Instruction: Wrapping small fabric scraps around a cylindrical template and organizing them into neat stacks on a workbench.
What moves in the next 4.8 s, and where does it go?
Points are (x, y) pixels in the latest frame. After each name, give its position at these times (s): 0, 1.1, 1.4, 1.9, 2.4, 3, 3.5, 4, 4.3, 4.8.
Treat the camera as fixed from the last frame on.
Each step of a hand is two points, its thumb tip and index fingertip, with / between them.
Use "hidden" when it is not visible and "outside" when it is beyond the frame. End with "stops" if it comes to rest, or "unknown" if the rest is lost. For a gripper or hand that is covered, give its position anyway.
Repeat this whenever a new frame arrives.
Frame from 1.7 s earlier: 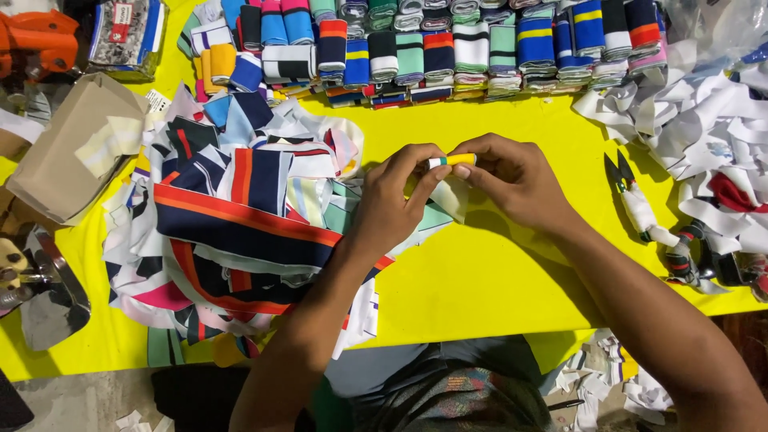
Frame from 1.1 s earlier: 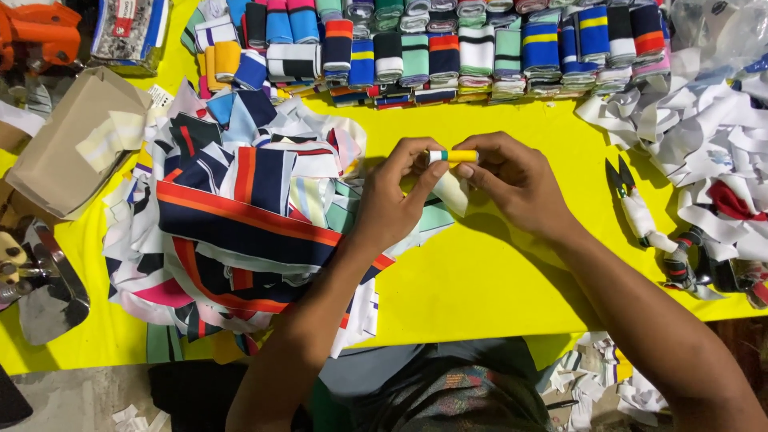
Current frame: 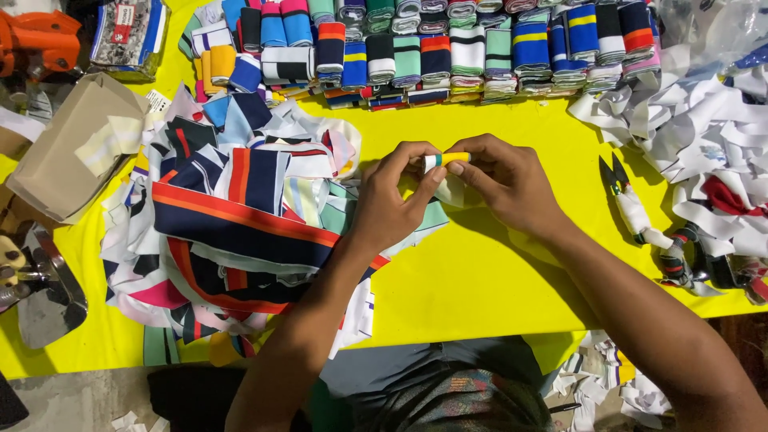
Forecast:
yellow fabric strip with green and white stripes: (446, 161) (444, 159) (444, 158) (446, 155) (449, 157) (448, 158) (533, 91) (549, 28) stops
left hand: (440, 170)/(437, 151) (438, 168)/(437, 149) (443, 170)/(435, 138) (432, 163)/(433, 139) (430, 162)/(430, 138) (441, 169)/(437, 152) (474, 189)/(472, 172) (524, 89)/(535, 59) (524, 74)/(545, 45) (521, 78)/(546, 53)
right hand: (460, 170)/(453, 155) (458, 172)/(447, 157) (459, 169)/(448, 156) (460, 163)/(447, 149) (460, 168)/(447, 149) (461, 166)/(458, 127) (558, 80)/(534, 68) (555, 12)/(544, 23) (541, 19)/(557, 9) (561, 42)/(555, 36)

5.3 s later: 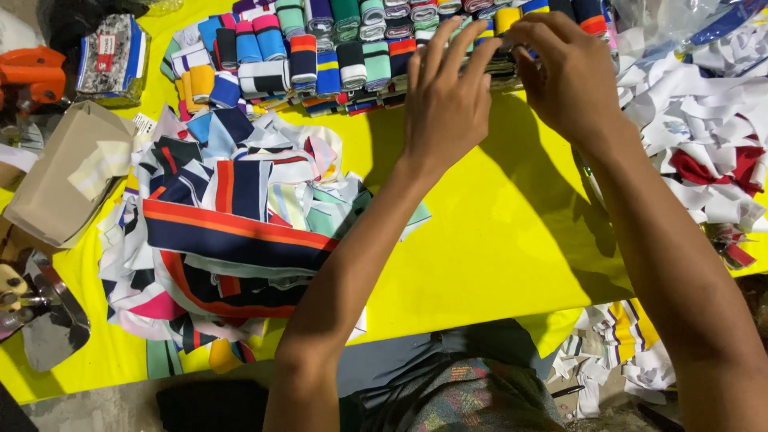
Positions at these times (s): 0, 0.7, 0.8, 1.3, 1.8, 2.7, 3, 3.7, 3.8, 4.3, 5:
mint green fabric strip with black stripes: (416, 217) (394, 223) (407, 207) (495, 135) (475, 155) (449, 132) (424, 140) (418, 163) (422, 157) (429, 151) (433, 170)
left hand: (482, 73)/(495, 42) (391, 167)/(401, 156) (396, 173)/(407, 165) (467, 197)/(476, 178) (450, 185)/(461, 134) (438, 188)/(429, 164) (412, 164)/(402, 164) (424, 170)/(433, 162) (422, 168)/(426, 155) (417, 162)/(415, 149) (398, 164)/(418, 155)
right hand: (519, 44)/(508, 34) (407, 206)/(398, 198) (428, 185)/(418, 182) (528, 91)/(515, 91) (493, 110)/(467, 105) (474, 147)/(458, 87) (464, 138)/(449, 104) (433, 183)/(421, 147) (435, 177)/(429, 159) (442, 166)/(446, 163) (462, 158)/(437, 156)

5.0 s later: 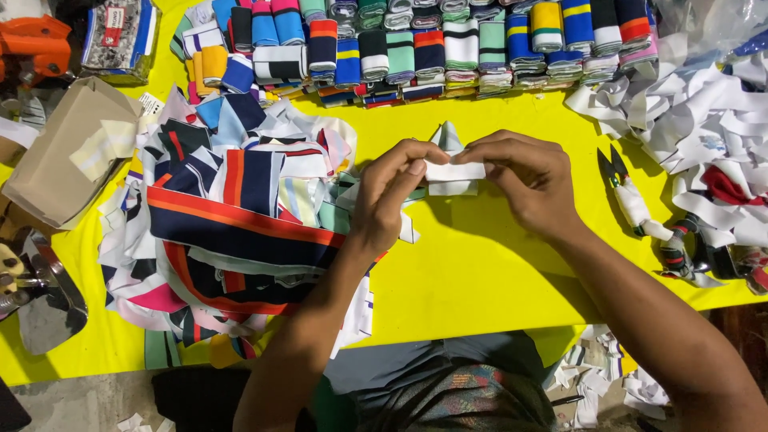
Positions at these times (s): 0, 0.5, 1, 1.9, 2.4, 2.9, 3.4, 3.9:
left hand: (420, 165)/(441, 156) (446, 169)/(446, 147) (446, 171)/(447, 157) (442, 172)/(445, 150) (446, 170)/(445, 153) (445, 171)/(445, 155) (439, 178)/(447, 161) (447, 172)/(445, 145)
right hand: (487, 162)/(461, 158) (466, 164)/(459, 149) (464, 171)/(458, 155) (475, 171)/(458, 146) (461, 171)/(452, 156) (463, 171)/(455, 156) (478, 167)/(464, 158) (462, 173)/(456, 157)

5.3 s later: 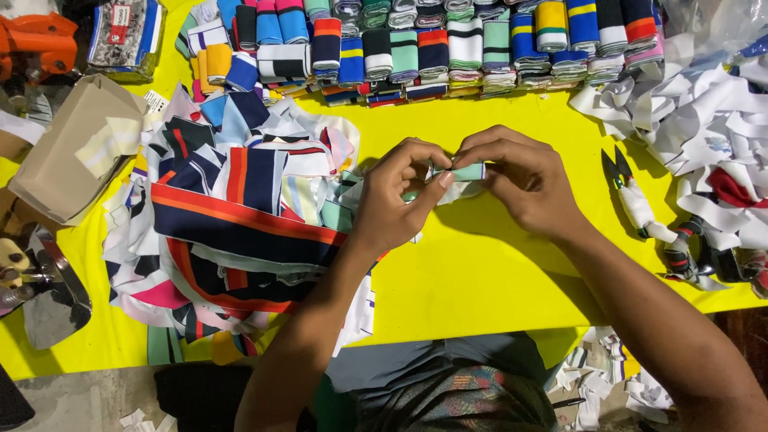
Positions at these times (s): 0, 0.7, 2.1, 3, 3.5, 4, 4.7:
mint green fabric strip with black stripes: (461, 174) (483, 141) (452, 166) (456, 169) (454, 164) (454, 163) (456, 173)
left hand: (447, 179)/(449, 164) (464, 187)/(453, 175) (462, 178)/(448, 122) (442, 176)/(446, 158) (447, 174)/(444, 156) (446, 173)/(447, 157) (438, 179)/(443, 160)
right hand: (478, 174)/(460, 162) (501, 141)/(501, 126) (466, 173)/(450, 155) (484, 168)/(461, 153) (469, 169)/(459, 153) (465, 172)/(457, 153) (476, 172)/(460, 160)

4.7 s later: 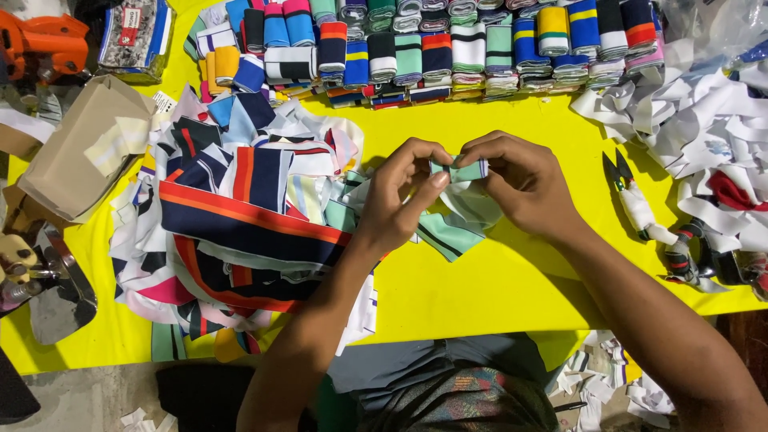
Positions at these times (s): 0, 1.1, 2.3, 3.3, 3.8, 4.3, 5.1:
mint green fabric strip with black stripes: (461, 173) (447, 154) (457, 172) (453, 161) (456, 177) (454, 165) (453, 166)
left hand: (443, 178)/(448, 159) (438, 162)/(439, 146) (442, 174)/(448, 164) (446, 170)/(450, 154) (431, 173)/(447, 164) (450, 176)/(449, 154) (439, 171)/(446, 156)
right hand: (480, 173)/(464, 161) (463, 169)/(458, 131) (480, 177)/(458, 156) (469, 175)/(461, 154) (482, 173)/(464, 158) (465, 173)/(456, 155) (472, 171)/(462, 155)

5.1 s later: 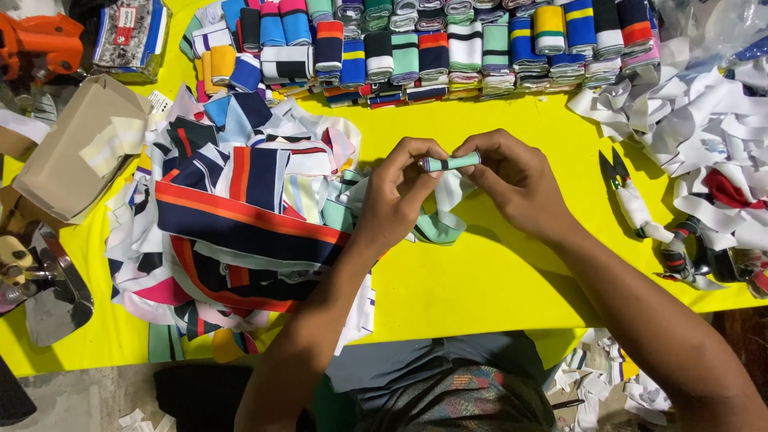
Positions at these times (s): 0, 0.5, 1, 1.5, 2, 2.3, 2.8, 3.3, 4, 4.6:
mint green fabric strip with black stripes: (450, 164) (449, 167) (450, 166) (451, 159) (453, 171) (452, 161) (480, 139) (469, 142) (454, 159) (451, 164)
left hand: (436, 170)/(443, 155) (416, 157)/(433, 131) (441, 166)/(442, 145) (440, 169)/(444, 150) (439, 179)/(445, 157) (444, 172)/(447, 147) (474, 202)/(467, 194) (456, 198)/(445, 139) (444, 172)/(445, 150) (444, 173)/(444, 150)
right hand: (469, 170)/(459, 154) (483, 168)/(462, 148) (464, 170)/(456, 150) (464, 169)/(456, 151) (475, 173)/(460, 160) (467, 169)/(453, 145) (497, 137)/(493, 122) (485, 145)/(480, 132) (472, 166)/(460, 148) (469, 170)/(454, 153)

